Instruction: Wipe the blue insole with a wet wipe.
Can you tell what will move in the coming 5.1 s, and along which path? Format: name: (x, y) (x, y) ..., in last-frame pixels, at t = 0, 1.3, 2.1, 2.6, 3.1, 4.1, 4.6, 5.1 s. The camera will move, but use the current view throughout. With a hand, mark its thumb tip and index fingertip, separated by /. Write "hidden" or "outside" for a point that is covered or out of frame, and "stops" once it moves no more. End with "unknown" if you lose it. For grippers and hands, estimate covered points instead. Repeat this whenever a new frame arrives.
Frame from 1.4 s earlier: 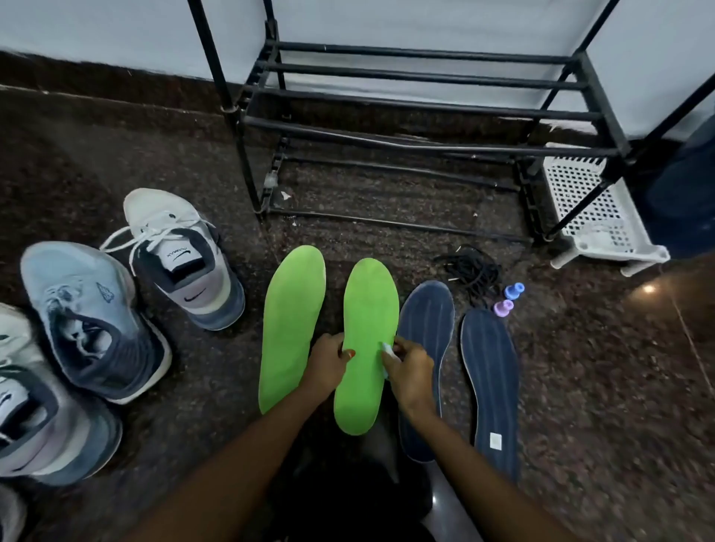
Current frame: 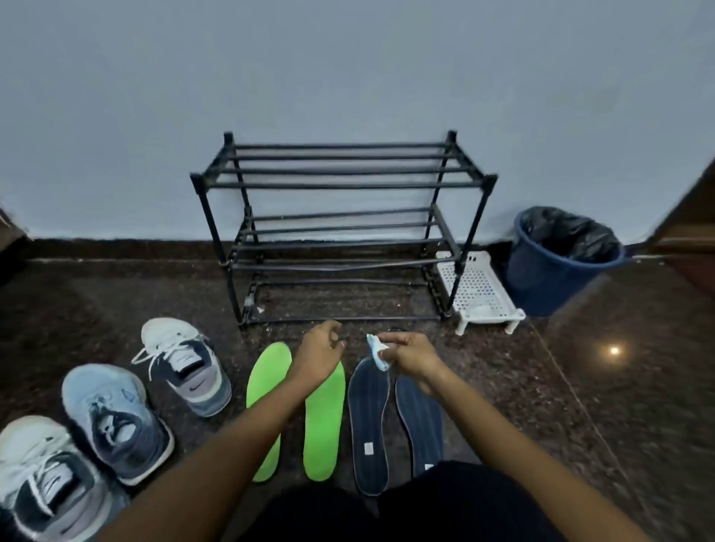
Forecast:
crumpled white wet wipe: (378, 351) (586, 221) (559, 248) hidden hidden hidden hidden hidden
white wet wipe: (479, 312) (479, 312) (479, 312) (479, 312) (474, 312) (493, 302) (451, 316) (396, 360)
left hand: (340, 343)/(339, 327) (538, 233)/(540, 229) (549, 239)/(549, 233) (481, 291)/(485, 288) (470, 307)/(475, 302) (474, 302)/(476, 288) (429, 312)/(433, 302) (364, 362)/(366, 360)
right hand: (382, 359)/(376, 343) (581, 228)/(586, 226) (570, 244)/(570, 241) (503, 296)/(498, 295) (479, 308)/(478, 309) (501, 299)/(502, 300) (459, 313)/(455, 311) (403, 350)/(390, 354)

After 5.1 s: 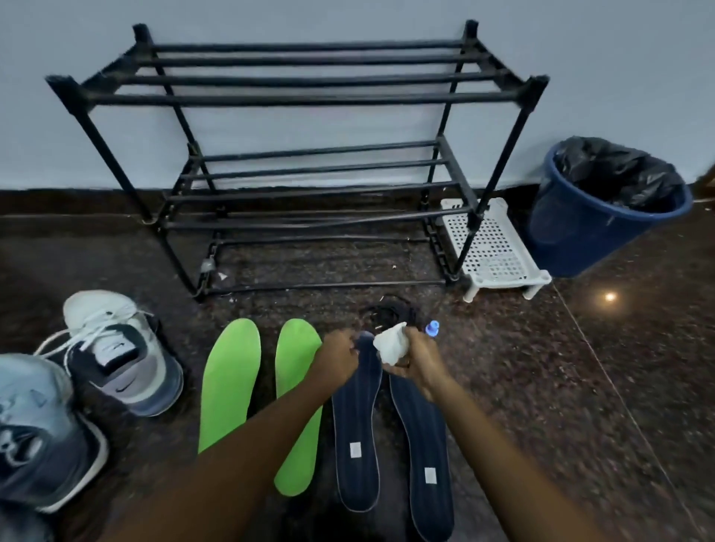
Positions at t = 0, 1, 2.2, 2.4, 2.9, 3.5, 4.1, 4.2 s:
white wet wipe: (391, 343) (373, 376) hidden hidden hidden hidden hidden hidden
dark blue insole: (356, 422) (357, 426) (524, 428) outside outside outside outside outside
left hand: (349, 347)/(352, 343) (336, 382)/(331, 363) (421, 191)/(444, 218) unknown
right hand: (400, 331)/(383, 337) (375, 378)/(376, 381) (533, 284)/(592, 290) (556, 410)/(615, 442) outside (412, 377)/(378, 280) (188, 334)/(153, 324) (304, 256)/(274, 279)

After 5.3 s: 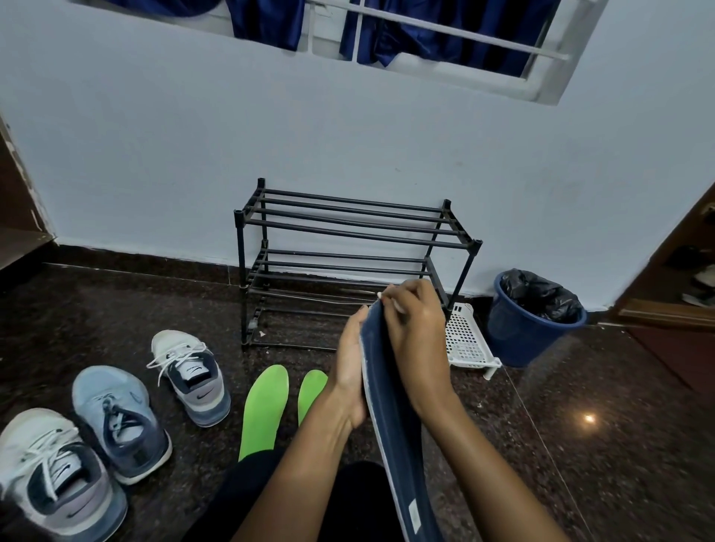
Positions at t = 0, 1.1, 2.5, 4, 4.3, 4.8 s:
white wet wipe: (382, 296) hidden (404, 303) (389, 327) (368, 334) (362, 339)
dark blue insole: (394, 430) (384, 437) (387, 433) (377, 425) stops
left hand: (379, 309)/(409, 326) (343, 298)/(397, 295) (381, 308)/(411, 319) (374, 314)/(408, 322) (360, 315)/(405, 319) (350, 300)/(412, 314)
right hand: (387, 297)/(380, 296) (363, 321)/(358, 323) (404, 302)/(399, 298) (387, 327)/(383, 319) (379, 338)/(365, 331) (365, 336)/(355, 334)

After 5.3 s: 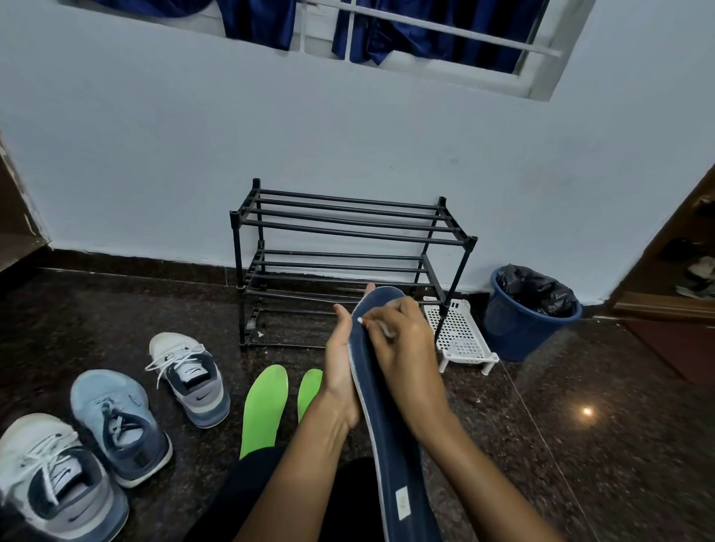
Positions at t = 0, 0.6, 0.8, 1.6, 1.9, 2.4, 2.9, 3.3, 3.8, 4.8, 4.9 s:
white wet wipe: (368, 323) (367, 329) (366, 334) (349, 345) (367, 322) (372, 328) (382, 331) (373, 334) (376, 329) (391, 317) (391, 318)
left hand: (341, 303)/(387, 292) (339, 301)/(390, 294) (339, 300)/(392, 291) (332, 300)/(399, 311) (336, 304)/(384, 294) (335, 299)/(377, 300) (333, 298)/(379, 296) (338, 299)/(388, 302) (338, 299)/(388, 295) (333, 300)/(399, 322) (333, 300)/(400, 323)
right hand: (371, 318)/(361, 320) (371, 326)/(361, 328) (367, 329)/(357, 331) (356, 345)/(345, 344) (370, 320)/(361, 324) (374, 326)/(365, 325) (375, 326)/(370, 317) (367, 330)/(359, 328) (369, 326)/(360, 325) (389, 314)/(380, 313) (390, 315)/(381, 313)

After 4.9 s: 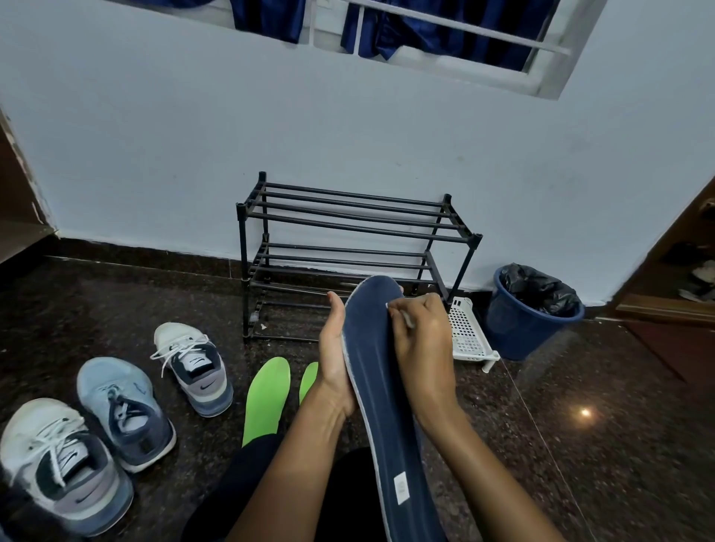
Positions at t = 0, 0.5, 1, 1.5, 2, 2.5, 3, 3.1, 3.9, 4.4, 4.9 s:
white wet wipe: (397, 311) (399, 313) (403, 314) (401, 318) (391, 326) (385, 329) (385, 327) (368, 347) (377, 334) stops
right hand: (396, 308)/(387, 306) (399, 311)/(390, 310) (402, 310)/(394, 311) (402, 315)/(392, 318) (391, 324)/(380, 323) (384, 326)/(373, 325) (384, 327)/(372, 324) (366, 344)/(355, 343) (375, 332)/(364, 331) (373, 332)/(363, 334) (376, 333)/(366, 336)

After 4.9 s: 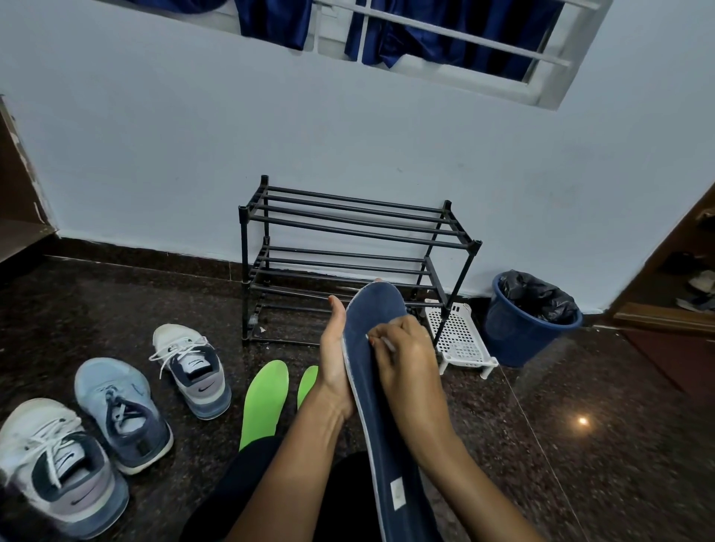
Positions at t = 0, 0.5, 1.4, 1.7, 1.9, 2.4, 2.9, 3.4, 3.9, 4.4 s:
white wet wipe: (379, 340) (396, 337) (373, 362) (386, 353) (376, 361) (370, 364) (371, 369) (371, 372) (371, 376) (367, 366)
right hand: (377, 338)/(367, 341) (393, 335)/(380, 336) (369, 357)/(357, 357) (381, 350)/(369, 350) (370, 356)/(359, 358) (366, 361)/(354, 361) (365, 365)/(351, 363) (363, 368)/(349, 365) (363, 376)/(348, 368) (360, 363)/(347, 358)

